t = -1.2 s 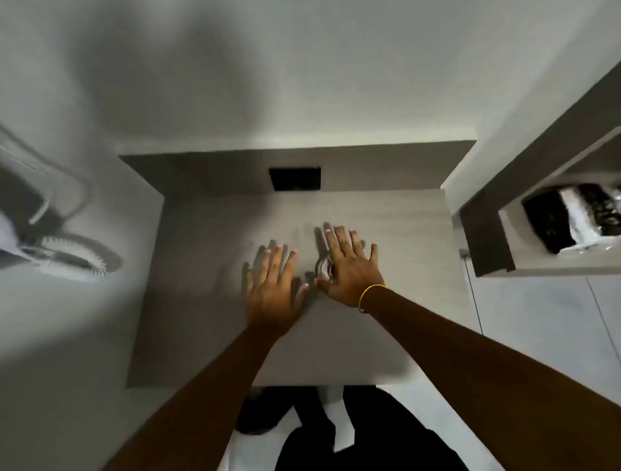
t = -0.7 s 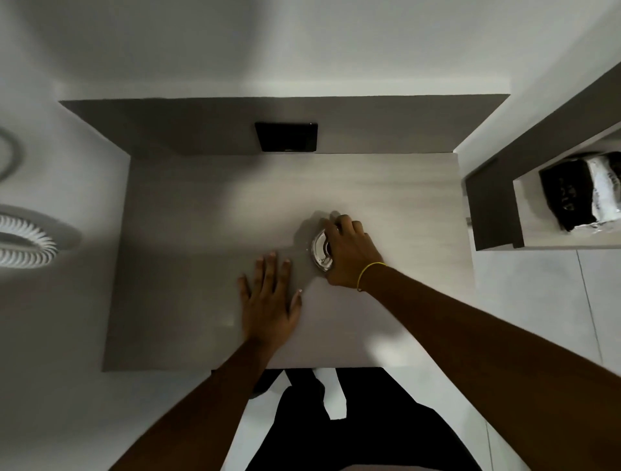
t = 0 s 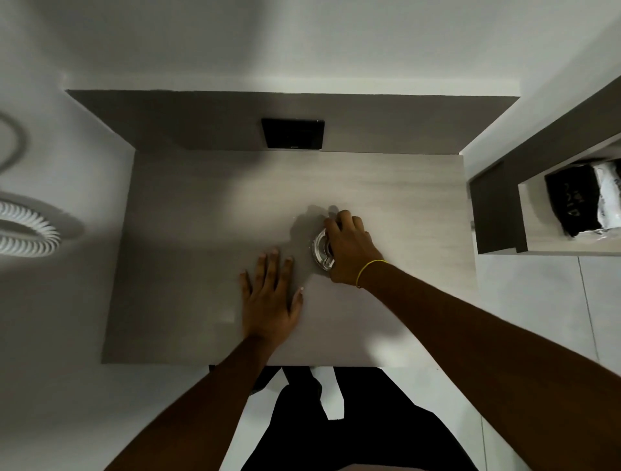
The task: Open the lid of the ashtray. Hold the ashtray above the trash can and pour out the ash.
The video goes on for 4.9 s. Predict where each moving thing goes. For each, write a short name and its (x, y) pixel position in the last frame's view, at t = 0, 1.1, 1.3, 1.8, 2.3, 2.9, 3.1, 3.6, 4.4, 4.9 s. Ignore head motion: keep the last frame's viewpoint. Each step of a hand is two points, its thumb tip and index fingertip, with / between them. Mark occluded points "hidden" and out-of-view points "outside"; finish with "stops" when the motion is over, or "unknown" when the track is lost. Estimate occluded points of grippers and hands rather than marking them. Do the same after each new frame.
ring-shaped metal ashtray lid: (334, 249) (390, 250) (392, 252) (395, 251) stops
round metal ashtray bowl: (333, 252) (333, 252) (333, 252) (333, 252) (324, 260) (217, 408) (215, 410) (232, 368) (234, 366) (235, 362)
left hand: (299, 288)/(285, 257) (297, 288)/(284, 258) (297, 288)/(283, 258) (297, 288)/(284, 258) (298, 288)/(283, 260) (209, 438)/(186, 417) (214, 455)/(193, 437) (240, 436)/(228, 420) (244, 436)/(231, 420) (248, 433)/(235, 415)
right hand: (332, 277)/(330, 225) (380, 275)/(375, 234) (378, 269)/(376, 237) (366, 242)/(370, 226) (344, 250)/(335, 244) (237, 413)/(228, 407) (227, 411)/(224, 409) (247, 362)/(214, 367) (247, 362)/(215, 371) (247, 362)/(217, 366)

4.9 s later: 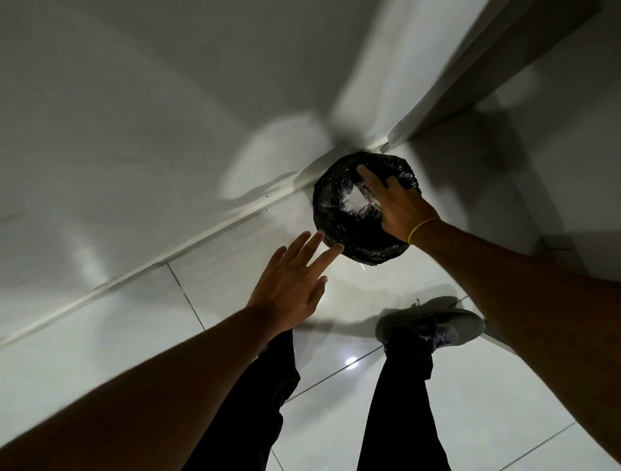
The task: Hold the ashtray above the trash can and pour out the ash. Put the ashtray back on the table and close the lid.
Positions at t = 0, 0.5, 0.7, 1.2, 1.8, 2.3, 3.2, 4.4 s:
round metal ashtray bowl: (374, 196) (373, 198) (377, 198) (461, 228) hidden outside outside outside
left hand: (323, 276)/(335, 241) (331, 276)/(344, 242) (334, 275)/(347, 240) (442, 217)/(455, 157) unknown
right hand: (388, 215)/(362, 172) (386, 210)/(361, 174) (384, 214)/(385, 169) (486, 251)/(488, 230) unknown

